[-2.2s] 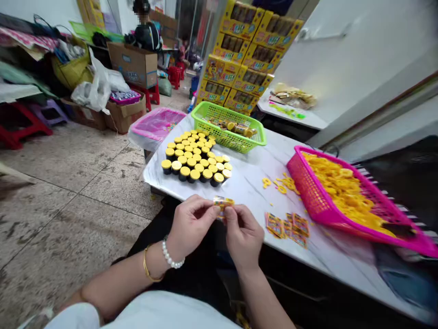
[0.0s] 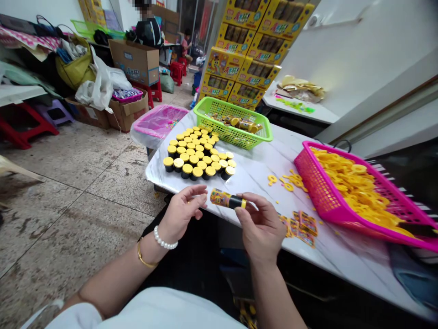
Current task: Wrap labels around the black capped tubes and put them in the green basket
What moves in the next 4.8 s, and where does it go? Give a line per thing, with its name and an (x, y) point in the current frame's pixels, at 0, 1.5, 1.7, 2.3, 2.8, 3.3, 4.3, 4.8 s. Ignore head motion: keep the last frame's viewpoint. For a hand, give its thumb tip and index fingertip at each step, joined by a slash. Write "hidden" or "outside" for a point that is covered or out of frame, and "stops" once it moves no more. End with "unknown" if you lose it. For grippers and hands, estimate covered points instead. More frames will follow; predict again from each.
yellow printed label sleeve: (220, 197) (233, 201) (233, 185) hidden hidden hidden hidden hidden
black tube with yellow cap: (233, 201) (235, 202) (235, 186) hidden hidden hidden hidden hidden
yellow printed label sleeve: hidden hidden hidden hidden (274, 218) (227, 203) (213, 198) (209, 194)
black tube with yellow cap: (229, 173) (229, 173) (229, 173) (229, 173) (229, 173) (229, 173) (228, 172) (235, 190)
left hand: (211, 196)/(207, 190) (235, 181)/(235, 197) (233, 179)/(232, 189) (234, 186)/(232, 191) (248, 204)/(240, 211) (224, 207)/(219, 209) (213, 200)/(207, 205) (212, 194)/(198, 198)
right hand: (236, 207)/(242, 199) (233, 207)/(237, 202) (239, 187)/(240, 183) (281, 211)/(280, 210) (278, 217)/(278, 218) (228, 203)/(224, 217) (227, 173)/(235, 180) (241, 187)/(236, 183)

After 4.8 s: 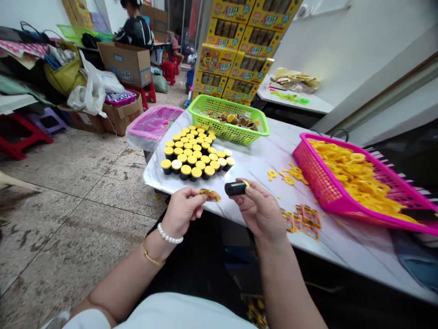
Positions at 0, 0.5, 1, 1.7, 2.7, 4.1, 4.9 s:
yellow printed label sleeve: (210, 195) (218, 194) (218, 195) (235, 199) (236, 202) (230, 202) hidden
black tube with yellow cap: (236, 188) (236, 195) (234, 195) (242, 200) (238, 205) (233, 205) hidden
left hand: (213, 195)/(199, 200) (217, 193)/(206, 196) (216, 193)/(212, 193) (219, 191)/(215, 188) (241, 193)/(232, 201) (241, 187)/(230, 201) (240, 191)/(233, 190)
right hand: (242, 186)/(236, 181) (242, 192)/(241, 190) (238, 194)/(239, 191) (243, 203)/(249, 196) (239, 211)/(241, 200) (236, 203)/(237, 201) (284, 174)/(282, 174)

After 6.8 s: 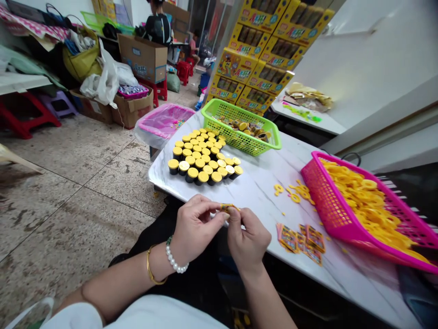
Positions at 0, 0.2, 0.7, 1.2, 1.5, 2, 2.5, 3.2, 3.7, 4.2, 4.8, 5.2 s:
yellow printed label sleeve: (228, 208) (219, 204) (182, 199) (201, 199) (204, 201) (206, 202) (209, 205) (231, 211) (236, 214) (234, 214) stops
black tube with yellow cap: (202, 178) (202, 178) (201, 179) (220, 202) (222, 202) (222, 206) (223, 207) (235, 213) (240, 216) (237, 217) stops
left hand: (226, 212)/(226, 209) (219, 211)/(219, 204) (184, 193)/(176, 199) (198, 196)/(195, 195) (201, 196)/(196, 197) (202, 197)/(198, 199) (205, 202)/(201, 205) (235, 204)/(230, 205) (238, 208)/(229, 202) (242, 203)/(235, 212) (236, 199)/(230, 217) (240, 207)/(234, 210)
right hand: (231, 208)/(226, 217) (222, 207)/(217, 215) (202, 182)/(200, 174) (224, 203)/(222, 194) (224, 204)/(223, 198) (221, 206)/(228, 203) (221, 209)/(228, 203) (239, 222)/(242, 206) (235, 223)/(240, 213) (242, 219)/(243, 211) (237, 221)/(238, 214) (236, 222)/(243, 214)

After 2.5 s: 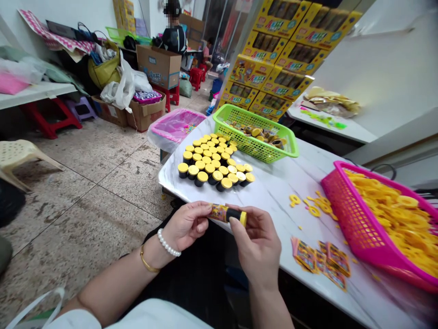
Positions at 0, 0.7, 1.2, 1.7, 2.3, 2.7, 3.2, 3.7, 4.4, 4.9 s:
yellow printed label sleeve: (218, 212) (242, 221) (247, 224) (246, 224) (243, 224) (243, 223) (243, 223) (255, 231) (260, 319) (258, 317)
black tube with yellow cap: (233, 216) (247, 223) (251, 226) (249, 227) (245, 228) (246, 226) (246, 226) (261, 235) (269, 328) (264, 325)
left hand: (215, 208)/(210, 211) (246, 213)/(241, 214) (250, 218)/(240, 210) (255, 213)/(246, 221) (248, 208)/(240, 227) (252, 217)/(245, 220) (249, 218)/(241, 220) (266, 245)/(256, 227) outside/(276, 315) outside/(269, 304)
right hand: (231, 217)/(239, 212) (250, 233)/(254, 216) (246, 233)/(252, 223) (253, 230)/(255, 221) (248, 232)/(250, 224) (247, 233)/(255, 225) (246, 230)/(251, 222) (264, 249)/(273, 232) outside/(266, 305) outside/(258, 305)

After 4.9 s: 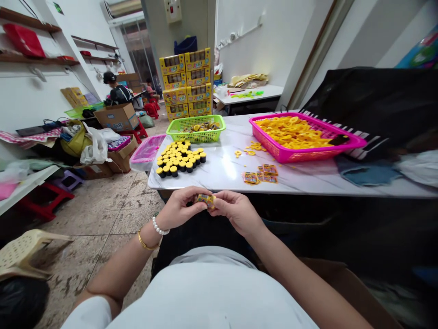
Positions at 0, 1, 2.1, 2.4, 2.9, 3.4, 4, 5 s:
yellow printed label sleeve: (205, 199) (207, 205) (201, 143) hidden hidden hidden hidden hidden
black tube with yellow cap: (207, 200) (209, 206) (201, 143) hidden hidden hidden hidden hidden
yellow printed label sleeve: hidden hidden hidden hidden (247, 180) (195, 197) (190, 196) (182, 197)
left hand: (208, 206)/(211, 195) (207, 197)/(204, 203) (193, 191)/(199, 198) (186, 198)/(189, 204) (201, 194)/(203, 201) (191, 190)/(192, 199) (178, 198)/(186, 199) (178, 197)/(179, 200)
right hand: (212, 200)/(210, 200) (213, 203)/(207, 198) (200, 142)/(200, 139) (214, 144)/(215, 143) (245, 172)/(248, 178) (197, 194)/(197, 191) (192, 191)/(194, 200) (191, 173)/(190, 168)

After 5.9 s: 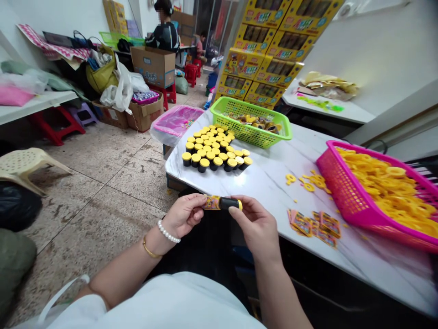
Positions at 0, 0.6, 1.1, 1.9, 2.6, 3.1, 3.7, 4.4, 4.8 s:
yellow printed label sleeve: (212, 203) (212, 203) (216, 203) (223, 221) (228, 211) (223, 213) (254, 206) (289, 235) (252, 223)
black tube with yellow cap: (231, 204) (242, 207) (230, 209) (227, 222) (232, 213) (226, 215) (258, 211) (294, 248) (252, 231)
left hand: (211, 197)/(205, 202) (210, 198)/(209, 202) (214, 201)/(213, 205) (225, 216)/(222, 215) (230, 217)/(230, 203) (229, 222)/(231, 212) (271, 203)/(248, 203) (306, 222)/(272, 233) (259, 204)/(248, 226)
right hand: (230, 206)/(231, 199) (238, 208)/(241, 202) (224, 212)/(232, 205) (232, 227)/(232, 217) (232, 219)/(235, 214) (229, 215)/(228, 215) (268, 208)/(260, 196) (302, 254)/(302, 244) (258, 231)/(261, 229)

